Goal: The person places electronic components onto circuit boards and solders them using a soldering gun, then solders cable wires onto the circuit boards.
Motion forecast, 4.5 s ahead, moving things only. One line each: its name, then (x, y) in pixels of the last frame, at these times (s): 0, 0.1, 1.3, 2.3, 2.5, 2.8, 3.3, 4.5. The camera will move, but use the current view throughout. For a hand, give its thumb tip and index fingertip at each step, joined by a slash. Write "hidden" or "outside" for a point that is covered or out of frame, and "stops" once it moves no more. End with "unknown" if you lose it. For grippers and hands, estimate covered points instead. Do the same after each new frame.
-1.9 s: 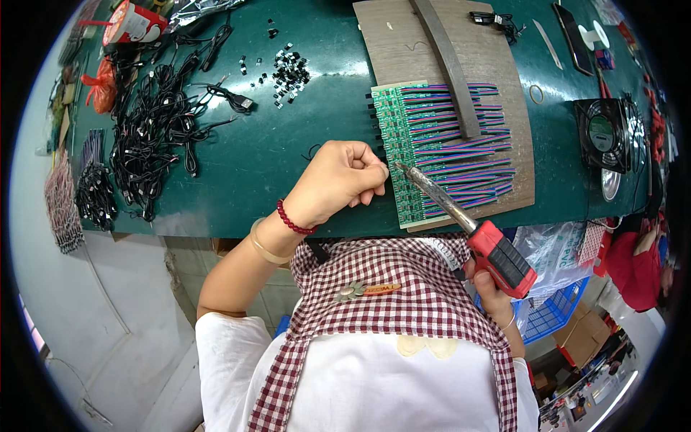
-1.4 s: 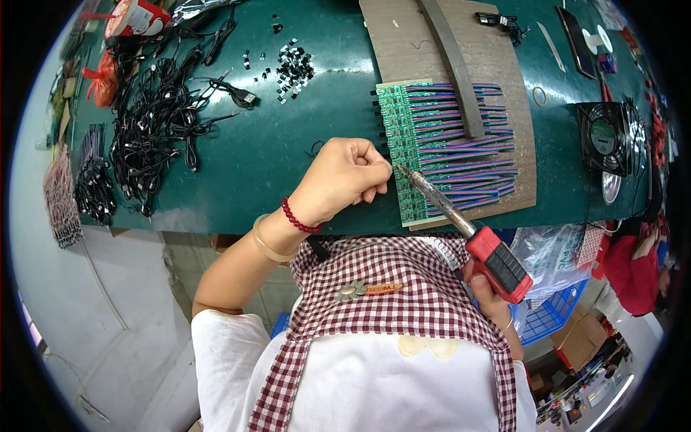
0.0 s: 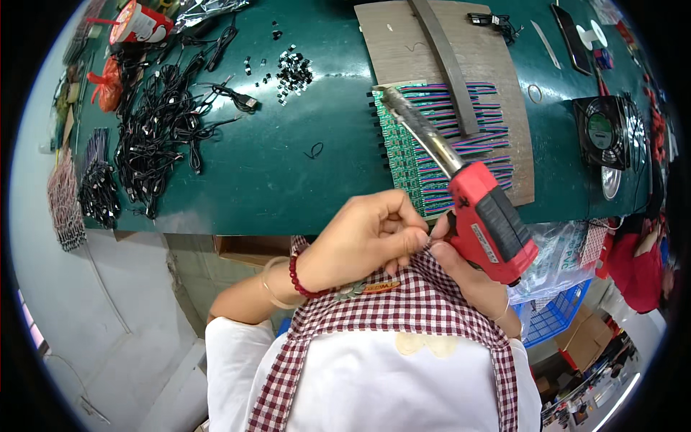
red soldering gun: (475, 192) (467, 197) (484, 246) (524, 243) (526, 243) (538, 230) (471, 198) (482, 254)
small black electronic component: (430, 242) (429, 245) (391, 174) stops
small black electronic component: hidden hidden hidden hidden hidden hidden (430, 248) (393, 183)
left hand: (418, 225)/(413, 225) (426, 240)/(422, 239) (388, 179)/(381, 182) (330, 104)/(321, 98) (309, 79)/(302, 74) (327, 118)/(325, 109) (423, 253)/(418, 246) (389, 189)/(383, 190)
right hand: (440, 246)/(449, 221) (432, 248)/(440, 225) (465, 275)/(468, 269) (504, 274)/(505, 240) (506, 274)/(505, 240) (504, 265)/(510, 227) (433, 252)/(440, 232) (464, 282)/(468, 277)

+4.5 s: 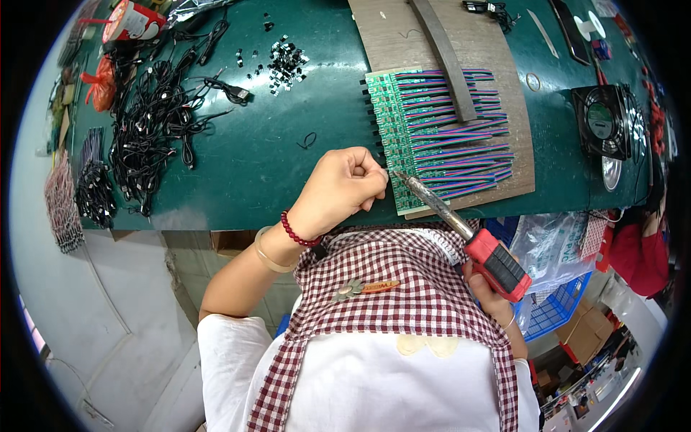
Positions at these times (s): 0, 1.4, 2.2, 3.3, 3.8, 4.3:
red soldering gun: (483, 245) (529, 240) (456, 183) (484, 250) (484, 255) (500, 252)
small black electronic component: hidden hidden (423, 234) (390, 184) stops
left hand: (383, 179)/(378, 181) (291, 81)/(278, 77) (418, 240)/(415, 228) (386, 188)/(379, 192) stops
right hand: (464, 274)/(468, 269) (509, 274)/(503, 238) (425, 240)/(442, 204) (469, 277)/(472, 268) (466, 284)/(470, 279) (480, 281)/(478, 271)

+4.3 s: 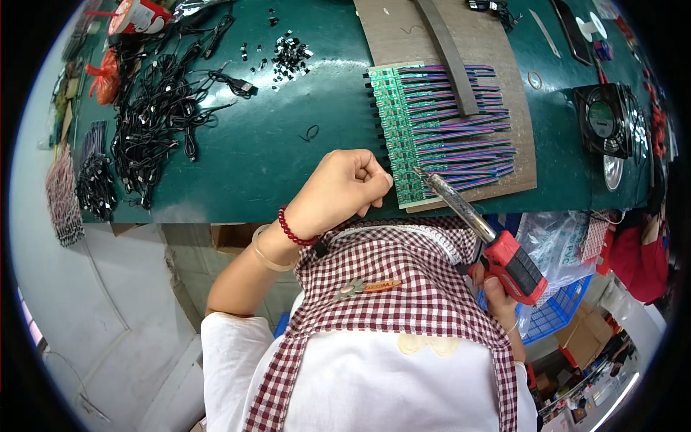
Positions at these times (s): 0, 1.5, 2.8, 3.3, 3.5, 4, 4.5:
red soldering gun: (501, 249) (508, 192) (492, 251) (483, 252) (483, 258) (493, 257) (543, 248)
small black electronic component: hidden (404, 192) (391, 186) stops
left hand: (388, 182)/(379, 188) (394, 186)/(392, 181) (388, 189)/(381, 192) (389, 189)/(382, 192) (390, 189)/(381, 192) (390, 189)/(383, 192) (295, 82)/(285, 80)
right hand: (481, 279)/(479, 269) (450, 245)/(471, 198) (470, 281)/(472, 274) (466, 283)/(470, 277) (465, 285)/(470, 280) (471, 286)/(473, 278) (521, 280)/(519, 239)

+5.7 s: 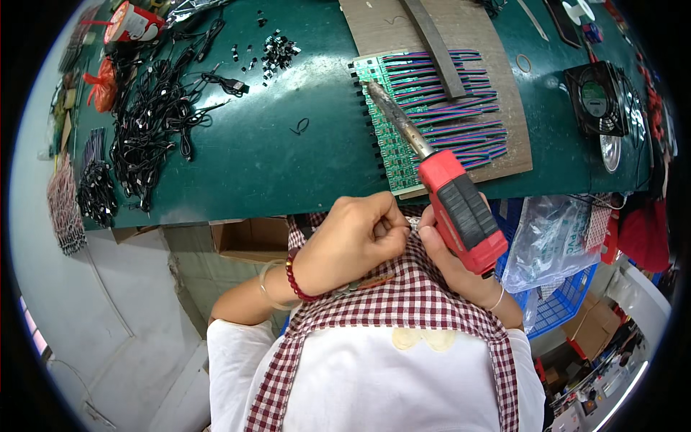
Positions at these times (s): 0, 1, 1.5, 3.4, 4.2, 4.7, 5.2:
red soldering gun: (445, 180) (487, 243) (483, 248) hidden (445, 84) (486, 75) (461, 77)
black USB cable: hidden hidden hidden (300, 110) (366, 153) (369, 171) (370, 155)
small black electronic component: (410, 229) (384, 185) (383, 185) hidden hidden hidden hidden
left hand: (398, 228)/(392, 226) (384, 184)/(374, 191) (382, 187)/(373, 191) (285, 117)/(284, 135) (390, 153)/(381, 156) (396, 170)/(385, 165) (397, 157)/(390, 149)
right hand: (423, 234)/(442, 196) (469, 277)/(471, 269) (467, 278)/(470, 275) unknown

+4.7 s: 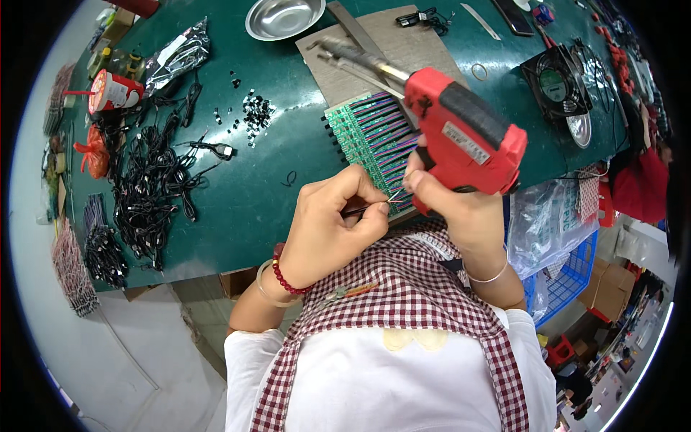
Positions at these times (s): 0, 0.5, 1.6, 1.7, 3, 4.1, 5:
red soldering gun: (441, 108) (420, 116) (441, 151) (440, 151) (461, 161) (485, 114) (444, 96)
black USB cable: (356, 211) (354, 198) (320, 118) (320, 118) (325, 123) (299, 148) (299, 148)
black USB cable: (208, 147) (208, 147) (208, 147) (208, 147) (208, 147) (284, 163) (348, 180)
left hand: (378, 206)/(369, 204) (378, 194)/(370, 189) (327, 119)/(322, 116) (327, 119)/(322, 116) (329, 121)/(324, 116) (277, 151)/(285, 141) (368, 173)/(363, 170)
right hand: (413, 178)/(416, 162) (402, 186)/(403, 172) (435, 188)/(442, 173) (434, 189)/(441, 173) (454, 198)/(457, 206) (461, 170)/(462, 139) (427, 155)/(426, 140)

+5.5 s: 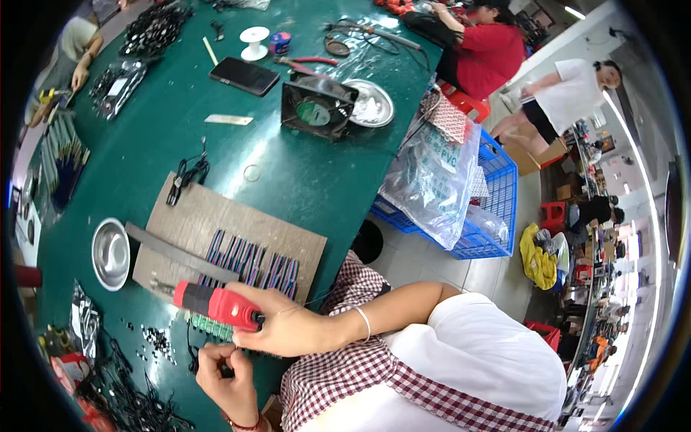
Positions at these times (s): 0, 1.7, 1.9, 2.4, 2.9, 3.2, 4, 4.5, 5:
red soldering gun: (205, 300) (288, 272) (286, 281) (291, 274) (302, 247) (289, 229) (222, 277) (210, 292) (212, 285)
black USB cable: (226, 367) hidden hidden hidden (193, 376) (197, 355) stops
black USB cable: hidden hidden hidden hidden hidden hidden (194, 375) (232, 372) (232, 350)
left hand: (232, 352)/(230, 357) (194, 311)/(190, 314) (195, 312)/(191, 316) (196, 312)/(191, 314) (198, 314)/(183, 314) (149, 378)/(143, 378) (197, 378)/(195, 376) (245, 355)/(242, 356) (234, 351)/(235, 358)
right hand: (234, 335)/(222, 290) (307, 309)/(300, 291) (305, 313)/(298, 297) (310, 310)/(302, 293) (316, 281)/(311, 266) (306, 264)/(299, 247) (252, 341)/(233, 302) (245, 352)/(241, 338) (247, 339)/(232, 320)

